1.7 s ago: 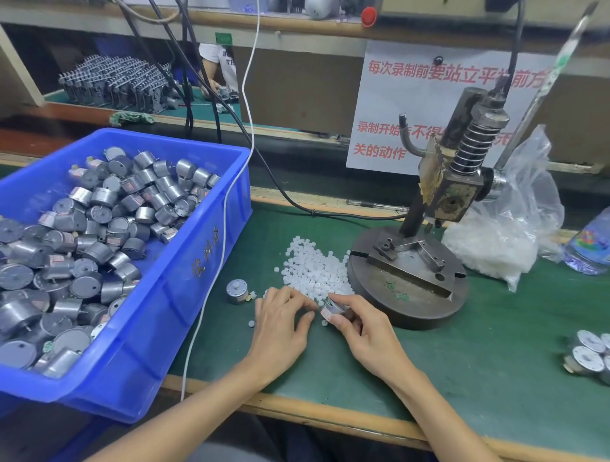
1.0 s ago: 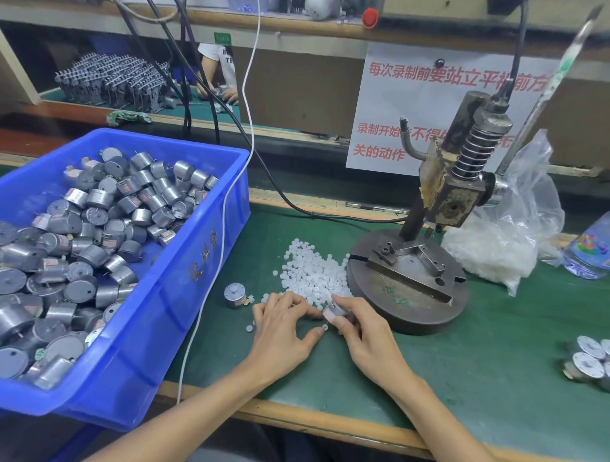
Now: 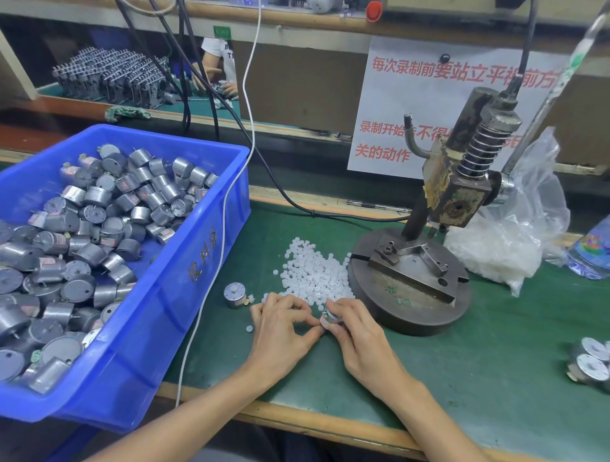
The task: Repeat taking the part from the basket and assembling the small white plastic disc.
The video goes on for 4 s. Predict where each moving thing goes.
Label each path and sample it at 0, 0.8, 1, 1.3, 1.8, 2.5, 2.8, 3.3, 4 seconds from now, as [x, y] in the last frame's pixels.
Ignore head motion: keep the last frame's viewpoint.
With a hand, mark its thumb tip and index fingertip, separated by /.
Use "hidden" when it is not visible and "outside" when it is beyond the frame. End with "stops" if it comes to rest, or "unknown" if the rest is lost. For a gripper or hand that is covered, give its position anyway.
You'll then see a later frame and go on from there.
small silver cylindrical motor: [332, 317] [377, 306] [409, 284] [430, 259] [430, 252] [429, 253] [429, 254] [519, 302] [592, 335]
metal press lever with green and white tape: [552, 93] [552, 93] [552, 93] [552, 93] [552, 93] outside [560, 91] stops
left hand: [328, 324]/[325, 328] [373, 311]/[377, 288] [409, 283]/[401, 275] [437, 259]/[412, 253] [424, 256]/[415, 241] [421, 252]/[411, 241] [427, 255]/[412, 236] [495, 305]/[496, 292] [554, 357]/[551, 304]
right hand: [329, 322]/[324, 304] [384, 276]/[377, 301] [416, 285]/[413, 284] [423, 275]/[424, 267] [545, 167]/[537, 166] outside [524, 134]/[555, 97] [487, 299]/[493, 289] [573, 328]/[563, 312]

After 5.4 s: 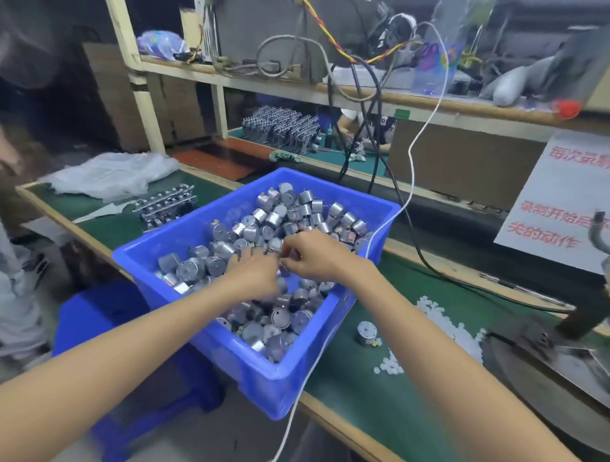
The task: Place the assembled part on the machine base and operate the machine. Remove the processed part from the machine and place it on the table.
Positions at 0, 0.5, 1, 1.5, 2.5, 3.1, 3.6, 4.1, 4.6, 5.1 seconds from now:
small silver cylindrical motor: hidden hidden [383, 255] [499, 366] [479, 394] [468, 393] [464, 392] [506, 389] [604, 365] [606, 363]
left hand: [274, 283]/[272, 265] [246, 273]/[254, 251] [368, 263]/[386, 229] [443, 357]/[455, 342] [450, 407]/[450, 398] [441, 396]/[443, 358] [437, 396]/[448, 363] [497, 405]/[492, 375] [593, 364]/[590, 327] [594, 361]/[579, 342]
right hand: [283, 256]/[285, 255] [275, 267]/[277, 267] [382, 243]/[376, 246] [480, 358]/[488, 349] [463, 396]/[465, 381] [454, 393]/[456, 384] [452, 402]/[447, 384] [489, 386]/[498, 371] outside outside

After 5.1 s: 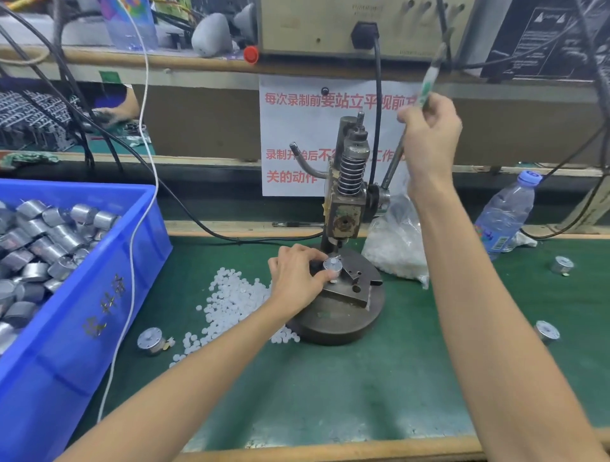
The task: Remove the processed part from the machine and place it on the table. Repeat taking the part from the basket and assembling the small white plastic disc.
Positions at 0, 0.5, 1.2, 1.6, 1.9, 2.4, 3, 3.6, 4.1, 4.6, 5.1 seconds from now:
small silver cylindrical motor: [333, 267] [332, 266] [357, 283] [436, 313] [458, 319] stops
small silver cylindrical motor: hidden hidden hidden hidden hidden hidden hidden hidden hidden [120, 247] [257, 324]
metal press lever with green and white tape: [416, 114] [447, 176] [406, 114] stops
left hand: [336, 265]/[329, 255] [336, 264]/[326, 253] [359, 284]/[355, 271] [438, 316]/[436, 304] [441, 329]/[446, 301] [385, 294]/[401, 271] [130, 255]/[138, 228] [3, 398]/[11, 393] outside [118, 260]/[137, 237] [223, 339]/[214, 333]
right hand: [404, 109]/[404, 101] [425, 173]/[423, 173] [356, 305]/[362, 274] [434, 320]/[441, 311] [450, 317]/[466, 303] [401, 296]/[408, 279] [135, 249]/[129, 236] [8, 366]/[14, 355] outside [115, 275]/[98, 253] [250, 333]/[251, 314]

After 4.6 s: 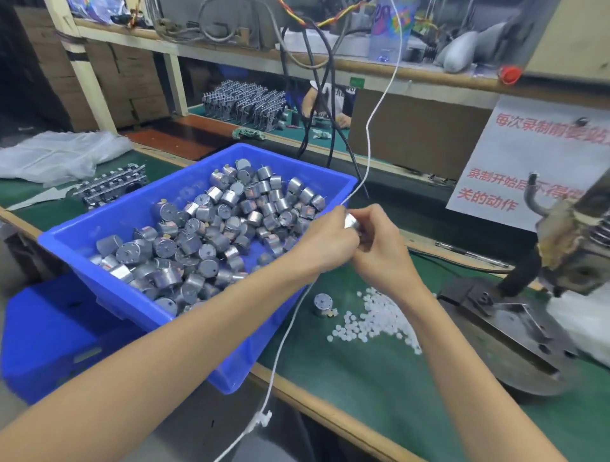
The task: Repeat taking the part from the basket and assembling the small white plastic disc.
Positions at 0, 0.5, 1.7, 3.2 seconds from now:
small silver cylindrical motor: [351, 223] [420, 335] [409, 343] [520, 315]
left hand: [345, 232]/[356, 219] [381, 332]/[373, 323] [395, 345]/[398, 341] [524, 315]/[521, 298]
right hand: [342, 244]/[342, 223] [411, 339]/[416, 322] [408, 347]/[407, 337] [566, 353]/[564, 334]

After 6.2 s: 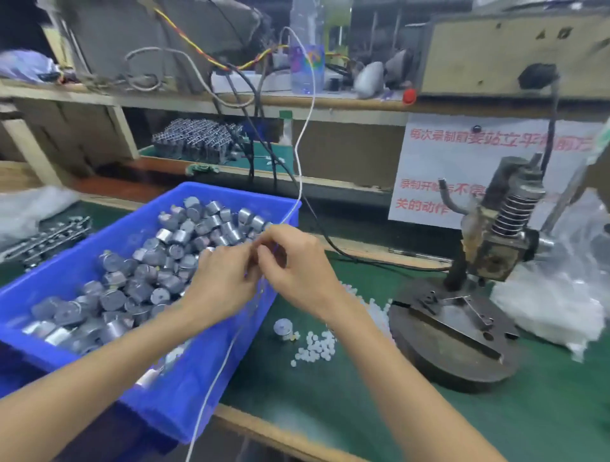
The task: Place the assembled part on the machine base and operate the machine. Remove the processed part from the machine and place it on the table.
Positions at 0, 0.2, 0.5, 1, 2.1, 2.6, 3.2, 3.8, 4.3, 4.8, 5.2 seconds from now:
small silver cylindrical motor: hidden hidden hidden hidden [367, 351] [375, 353] [367, 363] [371, 359] [376, 353] [376, 356] [374, 363]
small white plastic disc: hidden hidden hidden hidden hidden hidden [358, 374] [360, 368] [366, 365] [366, 371] [365, 377]
right hand: [263, 251]/[257, 251] [187, 272]/[184, 275] [182, 346]/[183, 333] [184, 336]/[183, 326] [366, 357]/[368, 342] [373, 359]/[376, 341] [364, 366]/[361, 352] [369, 361]/[364, 350] [376, 357]/[373, 343] [375, 360]/[373, 346] [372, 365]/[368, 354]

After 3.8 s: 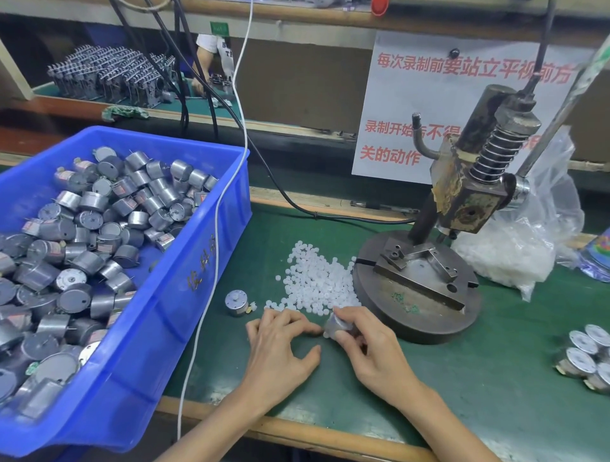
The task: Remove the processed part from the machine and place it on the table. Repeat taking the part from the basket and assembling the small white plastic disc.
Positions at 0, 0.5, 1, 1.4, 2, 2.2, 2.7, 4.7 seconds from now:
small silver cylindrical motor: [337, 325] [344, 317] [346, 321] [344, 329] [340, 332] [338, 329] [395, 302] outside
left hand: [323, 343]/[326, 330] [338, 330]/[336, 328] [338, 347]/[337, 345] [339, 345]/[334, 335] [334, 342]/[328, 340] [329, 347]/[327, 320] [390, 316]/[389, 286] [573, 369]/[575, 345]
right hand: [335, 327]/[330, 316] [343, 322]/[340, 307] [342, 324]/[340, 311] [339, 331]/[334, 320] [335, 336]/[331, 319] [333, 344]/[328, 323] [398, 289]/[384, 302] [533, 266]/[535, 268]

